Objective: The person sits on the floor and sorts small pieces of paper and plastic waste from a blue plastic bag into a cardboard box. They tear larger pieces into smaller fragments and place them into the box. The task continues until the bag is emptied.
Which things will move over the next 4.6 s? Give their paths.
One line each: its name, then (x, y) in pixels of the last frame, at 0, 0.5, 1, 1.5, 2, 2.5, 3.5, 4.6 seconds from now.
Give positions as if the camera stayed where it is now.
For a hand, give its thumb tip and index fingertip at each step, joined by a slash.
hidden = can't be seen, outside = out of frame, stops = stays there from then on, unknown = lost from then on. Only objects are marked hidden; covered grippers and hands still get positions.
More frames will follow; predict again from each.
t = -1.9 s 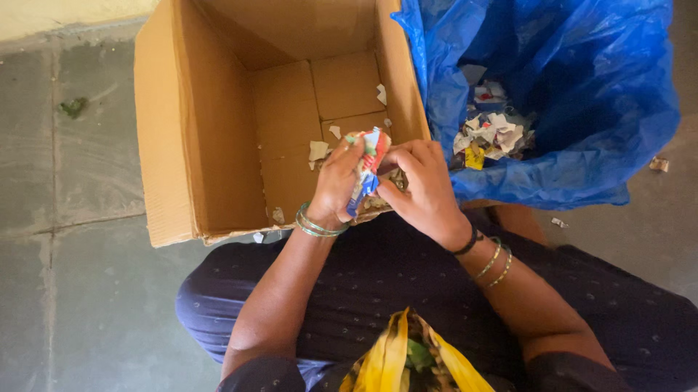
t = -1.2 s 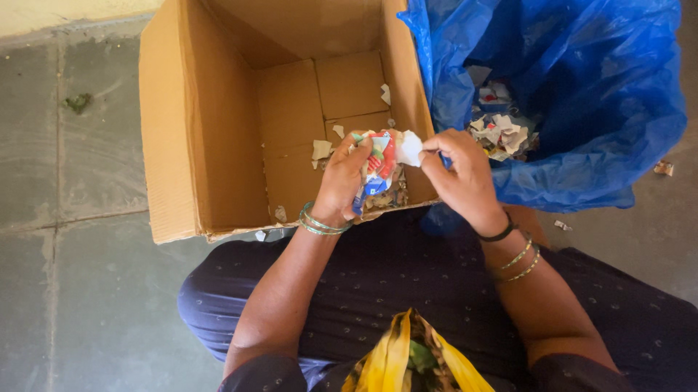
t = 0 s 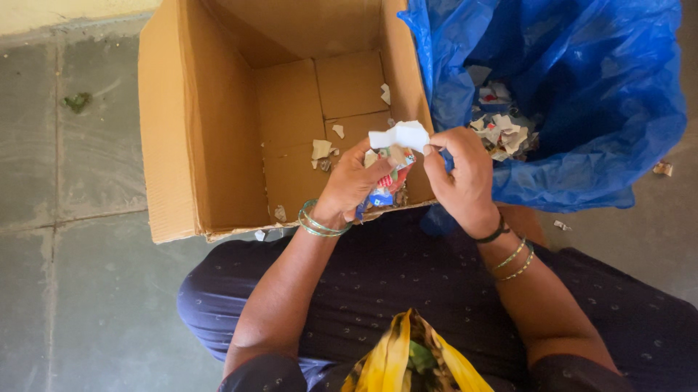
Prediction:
white paper piece: (401, 136) (500, 115) hidden hidden hidden hidden hidden hidden
red and white wrapper piece: (393, 155) (398, 155) (398, 159) (401, 162) (419, 150) (407, 151) (505, 121) (507, 139)
left hand: (397, 158)/(404, 148) (391, 158)/(392, 151) (395, 157)/(397, 152) (394, 159)/(401, 152) (396, 158)/(404, 149) (400, 160)/(407, 155) (393, 156)/(396, 149) (372, 138)/(383, 136)
right hand: (428, 147)/(432, 145) (509, 114)/(512, 103) (426, 146)/(426, 143) (422, 157)/(421, 132) (434, 145)/(433, 134) (411, 156)/(413, 144) (517, 121)/(517, 103) (391, 196)/(382, 191)

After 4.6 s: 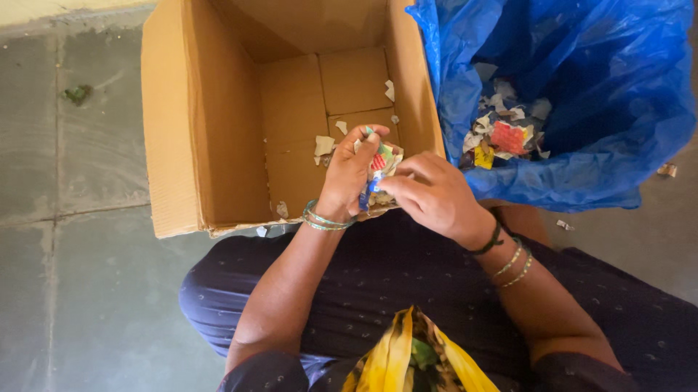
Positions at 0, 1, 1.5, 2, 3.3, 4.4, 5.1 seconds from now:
bunch of colorful wrappers and paper scraps: (381, 168) (378, 160) (383, 162) (382, 160) (385, 165) (397, 167) (388, 165)
blue and white wrapper piece: (373, 185) (468, 131) hidden hidden hidden hidden hidden
left hand: (374, 135)/(385, 132) (372, 138)/(377, 132) (375, 140)/(382, 131) (372, 140)/(381, 130) (387, 145)/(393, 136) (400, 157)/(405, 132) (385, 146)/(400, 139)
right hand: (392, 192)/(384, 187) (497, 136)/(499, 133) (404, 186)/(402, 173) (481, 136)/(482, 134) (405, 165)/(405, 147) (411, 158)/(407, 140) (404, 175)/(397, 165)

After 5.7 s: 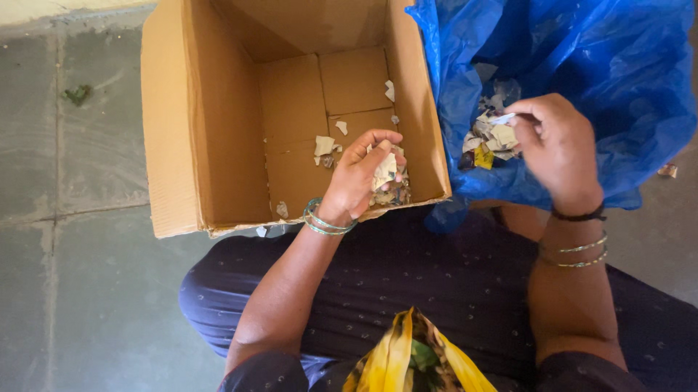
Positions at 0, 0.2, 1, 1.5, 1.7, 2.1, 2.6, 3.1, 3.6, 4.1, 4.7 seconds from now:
bunch of colorful wrappers and paper scraps: (384, 170) (385, 170) (393, 170) (384, 164) (385, 164) (386, 168) (385, 165) (389, 176) (493, 141) hidden hidden
silver foil wrapper: hidden hidden (396, 169) (462, 128) (423, 153) (418, 164) (530, 107) (507, 153) stops
left hand: (385, 143)/(398, 140) (385, 142)/(398, 140) (381, 139)/(404, 142) (379, 140)/(396, 137) (381, 144)/(396, 137) (388, 152)/(400, 138) (382, 142)/(398, 138) (365, 134)/(402, 128) (365, 134)/(395, 127) (359, 156)/(355, 132) (333, 178)/(326, 178)
right hand: (517, 118)/(511, 112) (515, 119)/(504, 107) (417, 158)/(412, 152) (522, 111)/(518, 109) (544, 114)/(536, 107) (426, 175)/(422, 133) (554, 105)/(549, 95) (407, 182)/(403, 167) (500, 150)/(487, 137) (418, 240)/(413, 229) (401, 244)/(398, 239)

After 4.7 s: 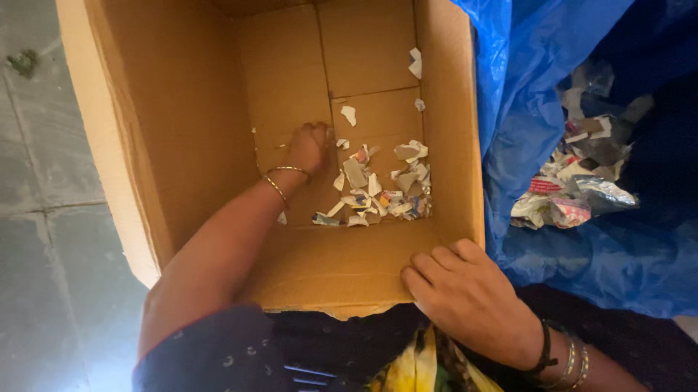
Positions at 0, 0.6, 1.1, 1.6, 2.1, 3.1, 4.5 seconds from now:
bunch of small white paper scraps: (380, 187) (380, 187) (380, 187) (380, 187) (408, 180) (406, 181) (414, 155)
left hand: (337, 130)/(328, 128) (319, 230)/(313, 216) (346, 218)/(337, 215) (364, 161)/(369, 144) (396, 177)/(399, 135) (418, 169)/(427, 112) (407, 151)/(409, 145)
right hand: (420, 290)/(416, 280) (417, 284)/(408, 270) (417, 284)/(406, 268) (420, 284)/(405, 263) (419, 279)/(404, 258) (420, 276)/(407, 257) (417, 278)/(423, 267)

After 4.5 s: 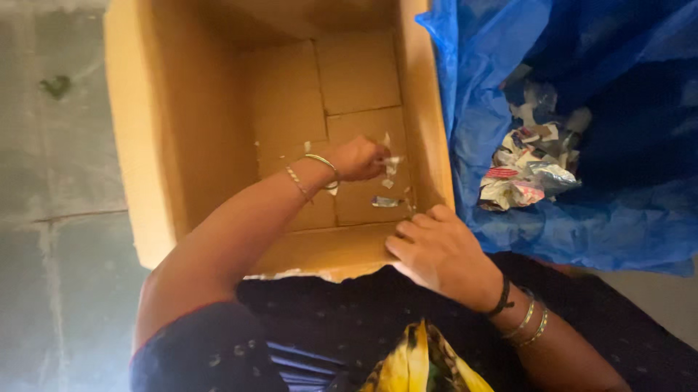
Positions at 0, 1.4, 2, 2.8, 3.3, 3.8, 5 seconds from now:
bunch of small white paper scraps: (386, 161) (275, 277) (283, 266) (276, 269) (304, 298) (342, 328) (329, 294)
narrow white paper scrap: hidden hidden hidden (399, 198) (521, 140) hidden hidden
left hand: (386, 168)/(388, 163) (332, 157)/(340, 148) (330, 155)/(338, 144) (325, 156)/(333, 146) (361, 169)/(364, 159) (390, 184)/(396, 174) (367, 168)/(375, 161)
right hand: (394, 263)/(398, 252) (376, 230)/(375, 219) (443, 195)/(446, 182) (428, 219)/(432, 212) (543, 157)/(550, 141) (419, 183)/(420, 176) (427, 180)/(429, 154)

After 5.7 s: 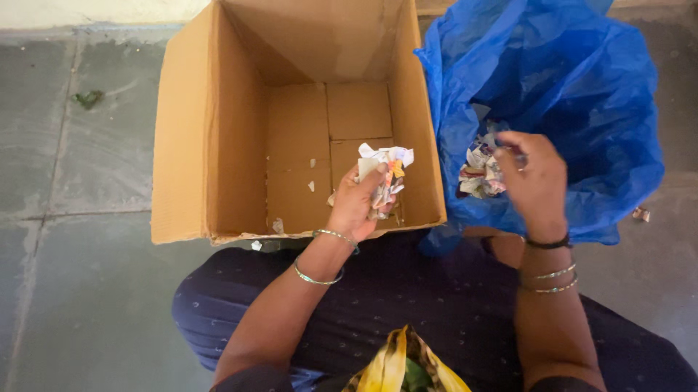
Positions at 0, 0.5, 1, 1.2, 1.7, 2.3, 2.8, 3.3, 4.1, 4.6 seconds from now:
bunch of small white paper scraps: (384, 174) (392, 180) (388, 176) (388, 177) (392, 178) (388, 176) (395, 179) (395, 184) (394, 184) (403, 191)
crumpled white paper scrap: (401, 156) (419, 161) (505, 148) (500, 158) hidden hidden hidden hidden hidden hidden
orange printed paper scrap: (396, 169) (407, 178) (405, 174) (404, 175) (419, 168) (438, 160) (472, 171) (509, 183) (509, 183) hidden
left hand: (385, 165)/(389, 164) (397, 173)/(402, 172) (392, 170)/(397, 170) (393, 170)/(397, 170) (396, 174)/(403, 172) (393, 169)/(399, 167) (400, 173)/(407, 173) (403, 178)/(411, 179) (402, 176)/(408, 175) (416, 192)/(422, 187)
right hand: (499, 151)/(503, 136) (426, 162)/(426, 158) (519, 143)/(521, 140) (513, 154)/(515, 149) (425, 188)/(409, 179) (476, 154)/(478, 153) (468, 164)/(464, 152) (440, 164)/(437, 163) (531, 142)/(528, 138) (422, 176)/(421, 160)

